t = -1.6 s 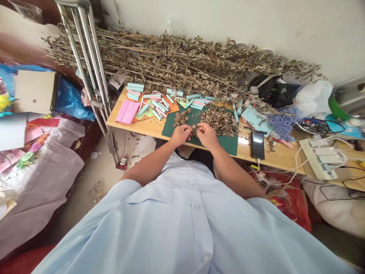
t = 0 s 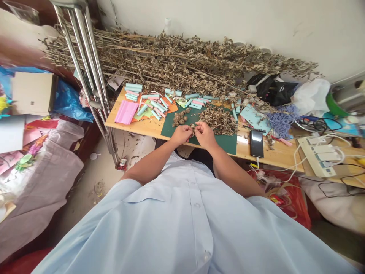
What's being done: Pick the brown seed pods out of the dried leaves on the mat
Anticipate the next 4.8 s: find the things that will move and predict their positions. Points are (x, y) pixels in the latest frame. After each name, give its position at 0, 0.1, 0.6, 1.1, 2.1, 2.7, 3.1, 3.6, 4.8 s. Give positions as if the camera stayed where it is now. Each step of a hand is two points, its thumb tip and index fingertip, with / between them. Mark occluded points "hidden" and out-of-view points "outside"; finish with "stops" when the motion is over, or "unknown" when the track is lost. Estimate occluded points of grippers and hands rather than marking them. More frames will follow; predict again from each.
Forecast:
left hand: (191, 133)/(192, 134) (191, 133)/(192, 134) (191, 131)/(192, 133) (191, 132)/(192, 133) (190, 129)/(190, 131) (192, 127)/(191, 124) (193, 129)/(193, 131) (189, 127)/(190, 130) (190, 128)/(190, 131)

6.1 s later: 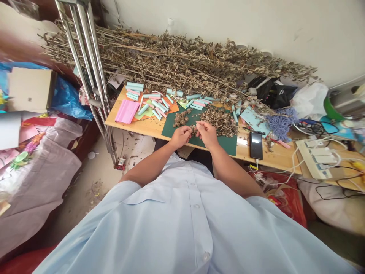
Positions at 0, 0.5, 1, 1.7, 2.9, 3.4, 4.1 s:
small dried sprig with seed pods: (195, 127) (202, 138) (197, 146) hidden hidden hidden hidden
small dried leafy sprig: hidden hidden hidden (202, 122) (192, 127) stops
left hand: (192, 131)/(191, 135) (194, 137)/(193, 140) (196, 143)/(195, 145) (194, 142)/(197, 142) (193, 128)/(193, 128) stops
right hand: (196, 125)/(196, 124) (203, 135)/(202, 138) (201, 146)/(200, 146) (203, 128)/(200, 121) (192, 129)/(193, 122) (194, 129)/(195, 123) (197, 128)/(198, 123)

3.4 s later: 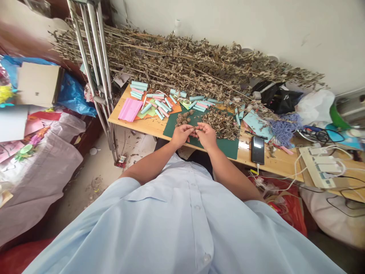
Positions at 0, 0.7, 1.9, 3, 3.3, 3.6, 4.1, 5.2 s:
small dried leafy sprig: (194, 128) (195, 129) (196, 129) (198, 130) (199, 130) (202, 122) (202, 123) (202, 138)
right hand: (196, 130)/(197, 124) (199, 129)/(200, 125) (199, 130)/(200, 126) (202, 128)/(204, 124) (202, 128)/(205, 125) (203, 124)/(206, 121) (205, 122)/(205, 119) (205, 136)/(207, 132)

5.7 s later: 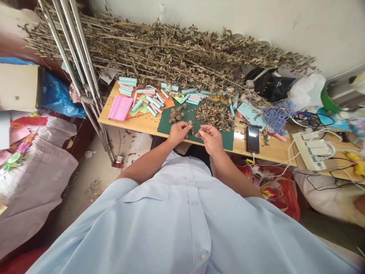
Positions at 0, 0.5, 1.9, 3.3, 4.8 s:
small dried leafy sprig: (198, 134) (192, 129) (192, 127) stops
right hand: (200, 132)/(202, 127) (192, 128)/(194, 123) (193, 126)/(195, 121) (192, 127)/(194, 119) (194, 123)/(195, 120)

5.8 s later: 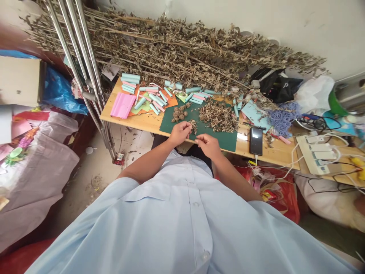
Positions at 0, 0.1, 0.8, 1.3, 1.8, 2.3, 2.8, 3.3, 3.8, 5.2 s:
small dried leafy sprig: (196, 140) (196, 136) (195, 130) (194, 127) (193, 125) (197, 129) hidden hidden hidden hidden
dried leaf piece with brown pod: hidden hidden hidden hidden hidden hidden hidden (212, 126) (211, 126) (193, 127)
left hand: (191, 127)/(191, 129) (191, 127)/(191, 129) (194, 129)/(195, 129) (193, 128)/(193, 132) (190, 124)/(192, 122) (190, 124)/(191, 123) (193, 128)/(193, 130) (193, 130)/(193, 130) (193, 130)/(193, 130) (193, 129)/(191, 128)
right hand: (196, 141)/(195, 139) (196, 139)/(194, 137) (197, 133)/(195, 130) (197, 130)/(194, 128) (197, 128)/(194, 125) (200, 131)/(197, 130) (209, 132)/(209, 126) (212, 129)/(212, 124) (212, 126)/(211, 126) (194, 127)/(196, 122)

